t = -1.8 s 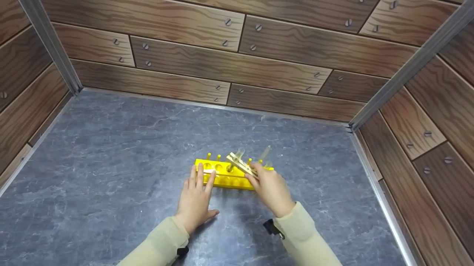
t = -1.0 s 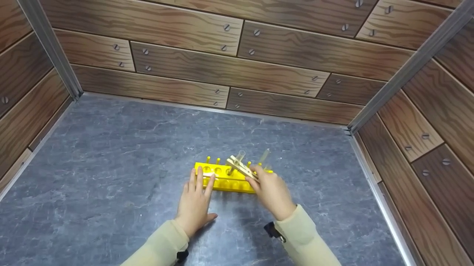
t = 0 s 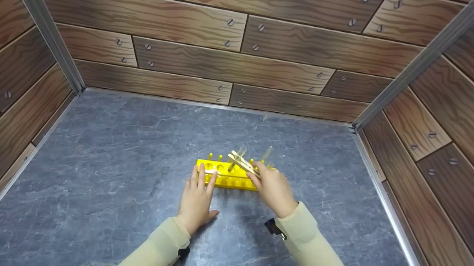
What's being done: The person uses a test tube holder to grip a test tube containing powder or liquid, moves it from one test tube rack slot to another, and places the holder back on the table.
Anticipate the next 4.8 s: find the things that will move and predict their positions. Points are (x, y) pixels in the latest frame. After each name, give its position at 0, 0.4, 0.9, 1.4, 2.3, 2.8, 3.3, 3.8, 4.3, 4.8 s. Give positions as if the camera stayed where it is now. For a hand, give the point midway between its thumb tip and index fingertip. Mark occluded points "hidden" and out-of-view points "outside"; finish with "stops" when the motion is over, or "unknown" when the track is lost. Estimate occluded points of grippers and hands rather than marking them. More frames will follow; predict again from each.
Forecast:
wooden test tube holder: (244, 163) (244, 163) (244, 162) (244, 161) (237, 160) (235, 161) (234, 162) (233, 163) stops
short glass test tube with powder: (238, 159) (238, 159) (238, 157) (238, 156) (231, 155) (228, 157) (227, 157) stops
right hand: (256, 172) (256, 171) (257, 171) (256, 171) (249, 170) (247, 170) (246, 171) (245, 172) stops

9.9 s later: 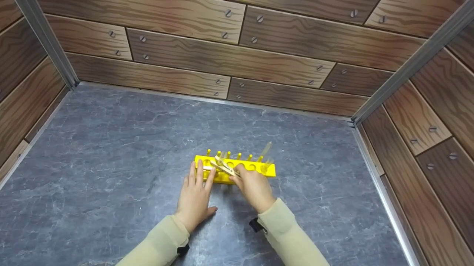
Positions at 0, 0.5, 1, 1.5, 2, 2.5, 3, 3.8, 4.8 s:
wooden test tube holder: (226, 168) (226, 167) (226, 167) (228, 164) (229, 164) (228, 162) (229, 161) stops

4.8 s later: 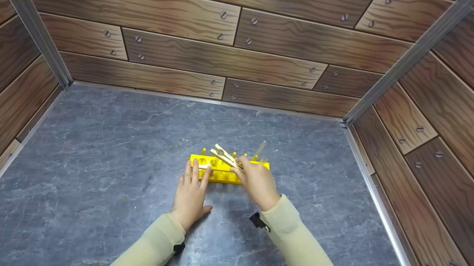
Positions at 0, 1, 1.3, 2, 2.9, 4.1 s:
wooden test tube holder: (227, 157) (228, 156) (228, 156) (233, 155) (241, 157) (253, 157)
right hand: (240, 169) (240, 166) (241, 164) (244, 164) (253, 165) (264, 167)

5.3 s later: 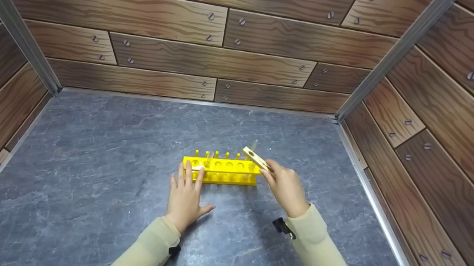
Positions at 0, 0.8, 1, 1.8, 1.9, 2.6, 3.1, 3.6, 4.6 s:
wooden test tube holder: (257, 159) (262, 160) (263, 160) (265, 159) (265, 158) (269, 158) (271, 158) (274, 160) (274, 167)
right hand: (268, 169) (272, 170) (273, 170) (275, 169) (276, 169) (279, 169) (281, 168) (284, 171) (285, 177)

